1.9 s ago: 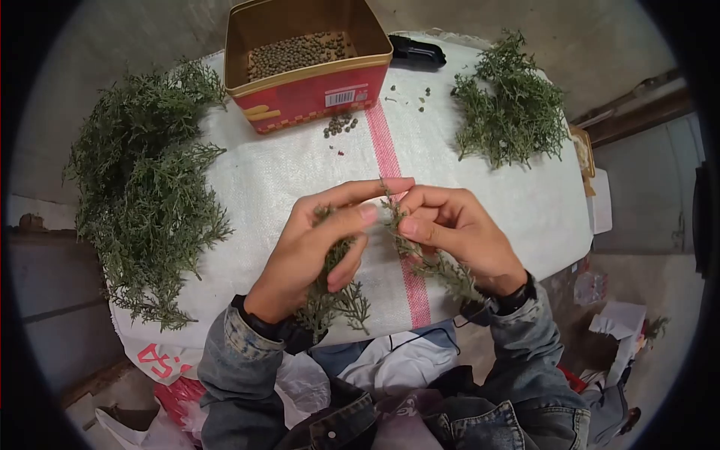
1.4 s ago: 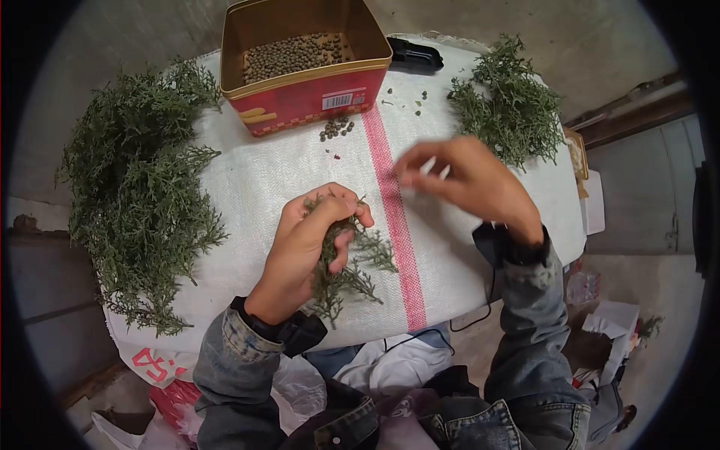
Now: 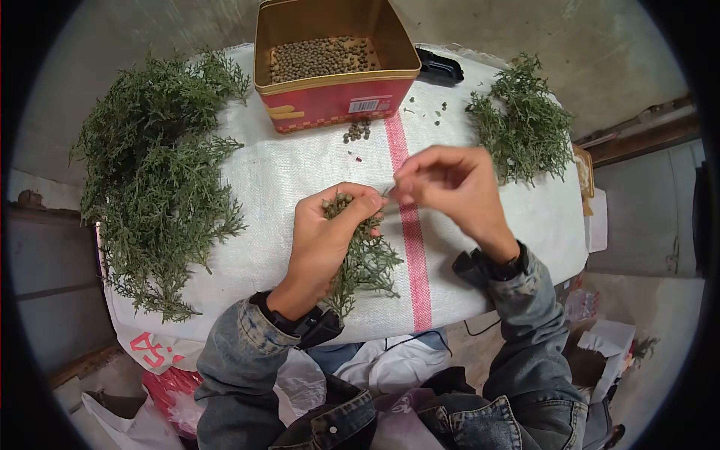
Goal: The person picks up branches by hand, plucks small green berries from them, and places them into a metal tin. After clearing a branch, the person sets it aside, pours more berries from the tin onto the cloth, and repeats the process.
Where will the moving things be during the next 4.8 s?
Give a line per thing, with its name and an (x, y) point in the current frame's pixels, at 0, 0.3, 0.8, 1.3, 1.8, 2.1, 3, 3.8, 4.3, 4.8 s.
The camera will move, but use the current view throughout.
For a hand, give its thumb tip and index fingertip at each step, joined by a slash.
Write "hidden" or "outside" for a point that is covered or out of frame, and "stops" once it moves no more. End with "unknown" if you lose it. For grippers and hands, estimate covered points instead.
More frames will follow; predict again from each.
bunch of green cypress sprigs: (360, 259) (361, 253) (368, 247) (371, 253) (375, 253) (374, 251) (371, 253) (358, 286) (361, 295) (368, 280)
short green cypress sprig: hidden hidden hidden hidden hidden hidden hidden hidden (289, 201) (399, 243)
small green berry: (393, 189) (393, 193) (390, 202) (396, 205) (392, 207) (390, 205) (382, 200) hidden hidden hidden
left hand: (375, 197)/(381, 203) (371, 196)/(370, 199) (377, 201)/(374, 202) (379, 204)/(377, 206) (382, 207)/(378, 208) (381, 206)/(377, 202) (382, 204)/(374, 205) (373, 218)/(367, 228) (386, 216)/(385, 232) (401, 210)/(405, 204)
right hand: (409, 184)/(403, 177) (398, 196)/(389, 191) (399, 206)/(391, 195) (404, 207)/(396, 196) (398, 211)/(394, 194) (397, 212)/(391, 194) (394, 208)/(387, 191) (201, 180)/(203, 162) (345, 179)/(327, 168) (422, 217)/(410, 185)

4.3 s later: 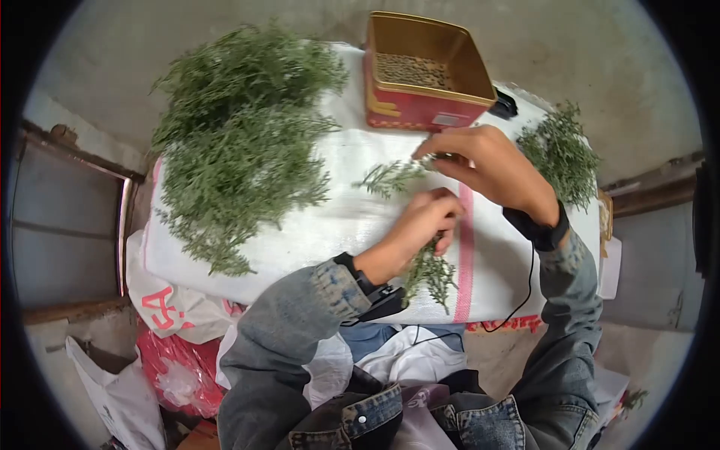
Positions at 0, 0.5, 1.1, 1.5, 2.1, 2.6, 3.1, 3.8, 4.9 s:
bunch of green cypress sprigs: (428, 270) (439, 255) (435, 255) (434, 258) (441, 247) (445, 239) (448, 236) (448, 241) (450, 241)
short green cypress sprig: (394, 175) (467, 229) (453, 233) hidden hidden hidden hidden hidden hidden
small green berry: hidden hidden hidden (441, 140) (463, 155) (483, 187) (469, 194) (466, 200) (463, 196)
left hand: (460, 206)/(456, 219) (474, 202)/(472, 200) (460, 199)/(469, 205) (459, 197)/(469, 201) (458, 182)/(465, 178) (449, 186)/(457, 192) (446, 184)/(450, 187) (460, 200)/(456, 198) (459, 194)/(459, 196)
right hand: (443, 167)/(431, 157) (487, 210)/(481, 185) (466, 149)/(465, 138) (453, 144)/(457, 138) (471, 160)/(472, 155) (490, 188)/(481, 182) (475, 198)/(466, 192) (472, 204)/(466, 194) (469, 206)/(466, 195)

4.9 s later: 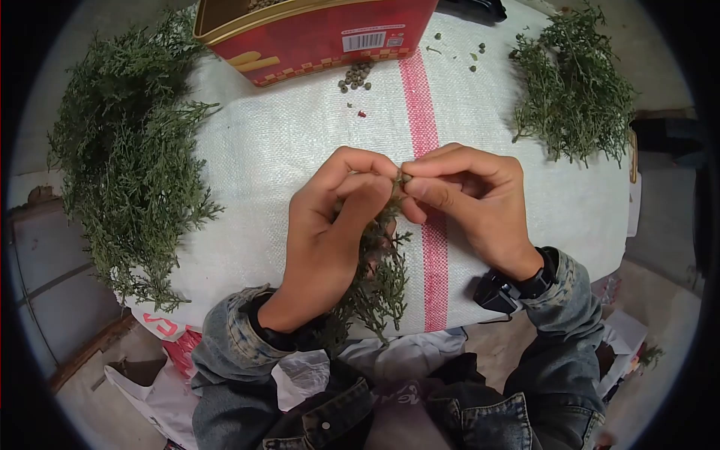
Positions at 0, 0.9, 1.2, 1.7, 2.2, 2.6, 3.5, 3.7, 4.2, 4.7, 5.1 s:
bunch of green cypress sprigs: (374, 276) (371, 279) (374, 276) (381, 276) (382, 281) (365, 293) (355, 311) (354, 310) (341, 299) (342, 296) (352, 290)
slender green cypress sprig: hidden hidden hidden hidden hidden hidden (241, 164) (351, 77) (439, 209) (396, 236) (398, 248)
forked green cypress branch: hidden hidden hidden hidden hidden (160, 208) (216, 205) (204, 176) stops
left hand: (388, 180)/(393, 181) (385, 190)/(387, 187) (387, 186)/(389, 183) (384, 186)/(389, 183) (409, 202)/(393, 176) (406, 210)/(392, 185) (394, 222)/(393, 212) (397, 212)/(396, 202) (360, 164)/(378, 127) (373, 165)/(392, 154) (376, 171)/(387, 173)
right hand: (416, 196)/(408, 176) (411, 206)/(403, 183) (411, 204)/(403, 180) (412, 205)/(404, 182) (418, 190)/(408, 176) (405, 166)/(389, 147) (304, 178)/(287, 152) (401, 153)/(400, 120) (468, 256)/(477, 229) (457, 271)/(437, 245) (379, 88)/(382, 74)

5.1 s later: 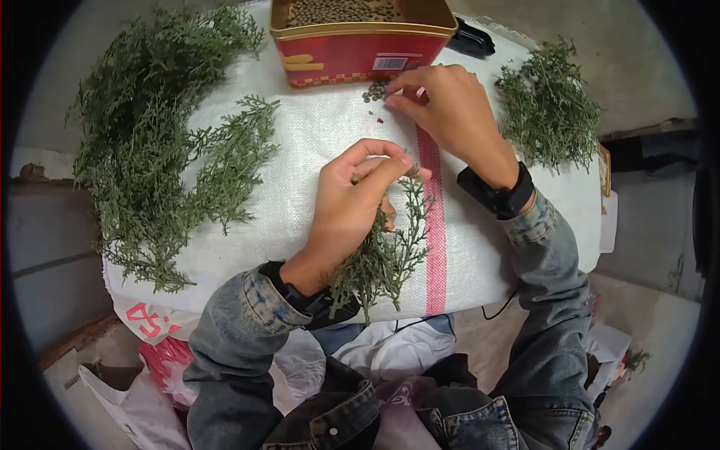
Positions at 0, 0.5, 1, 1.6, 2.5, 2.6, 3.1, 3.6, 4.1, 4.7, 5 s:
bunch of green cypress sprigs: (375, 256) (372, 254) (385, 243) (384, 243) (386, 246) (385, 249) (383, 250) (385, 241) (391, 238) stops
small green berry: hidden (387, 111) (426, 162) (419, 166) (417, 164) (418, 162) (423, 167) (419, 172) (422, 166) (420, 167) (425, 160)
left hand: (400, 156)/(406, 161) (397, 153)/(405, 156) (406, 165)/(408, 165) (410, 168)/(409, 164) (407, 166)/(411, 166) (409, 165)/(414, 165) (409, 168)/(411, 171) (410, 171)/(413, 175) (410, 163)/(413, 166) (406, 169)/(406, 169) (407, 170)/(413, 167)
right hand: (399, 100)/(401, 90) (403, 106)/(407, 102) (433, 171)/(429, 154) (427, 172)/(420, 152) (426, 172)/(419, 155) (430, 173)/(422, 154) (432, 179)/(426, 159) (427, 186)/(422, 164) (430, 177)/(423, 157) (429, 177)/(421, 158) (432, 170)/(426, 151)

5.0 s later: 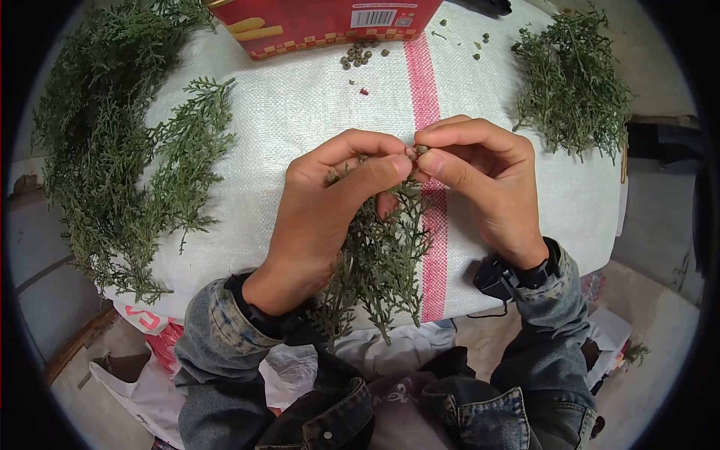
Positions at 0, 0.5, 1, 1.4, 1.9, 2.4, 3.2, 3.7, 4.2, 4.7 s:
bunch of green cypress sprigs: (377, 256) (378, 253) (379, 252) (369, 260) (365, 265) (363, 264) (364, 272) (366, 269) (387, 232) (433, 182)
small green berry: (421, 150) (409, 159) (403, 156) (412, 148) (408, 163) (405, 171) (402, 176) (402, 173) hidden hidden
left hand: (395, 164)/(405, 157) (394, 164)/(403, 160) (392, 157)/(395, 153) (393, 156)/(402, 153) (394, 167)/(400, 171) (391, 169)/(398, 173) (391, 177)/(397, 177) (396, 177)/(402, 178) (373, 146)/(377, 159) (287, 138)/(347, 112)
right hand: (431, 164)/(422, 136) (426, 171)/(414, 148) (414, 172)/(404, 147) (423, 163)/(413, 138) (418, 179)/(405, 153) (414, 186)/(402, 161) (409, 190)/(400, 169) (414, 185)/(403, 167) (418, 217)/(403, 101) (468, 234)/(490, 64)

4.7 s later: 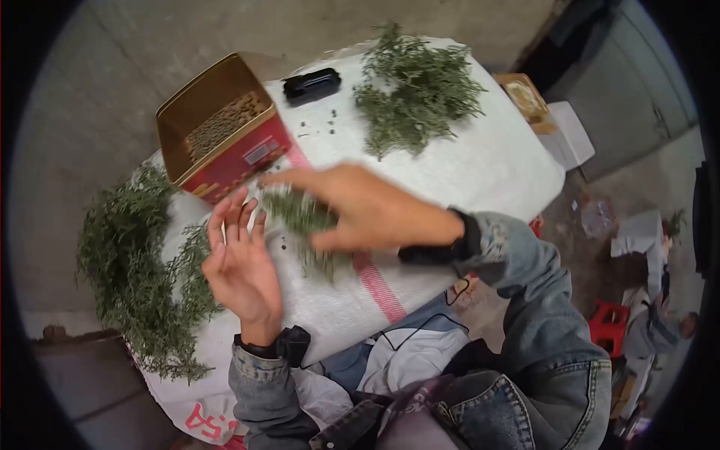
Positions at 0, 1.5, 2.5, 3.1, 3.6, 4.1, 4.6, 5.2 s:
bunch of green cypress sprigs: (306, 225) (415, 89) stops
forked green cypress branch: (197, 264) (260, 277) (325, 279) (321, 247) (271, 227) stops
thin green cypress sprig: hidden (220, 291) (265, 275) (235, 288) (244, 293) (278, 302) (214, 264) (237, 272)
left hand: (220, 231)/(237, 217) (294, 326)/(274, 310) (300, 303)/(282, 306) (256, 308)/(265, 309) (260, 324)/(284, 317) (245, 330)/(238, 292) (184, 214)/(213, 203) (210, 210)/(229, 208)
right hand: (318, 237)/(271, 169) (306, 268)/(292, 257) (361, 247)/(344, 215) (355, 246)/(346, 233) (325, 279)/(283, 229) (323, 319)/(321, 298) (282, 159)/(285, 151) (274, 180)/(267, 173)

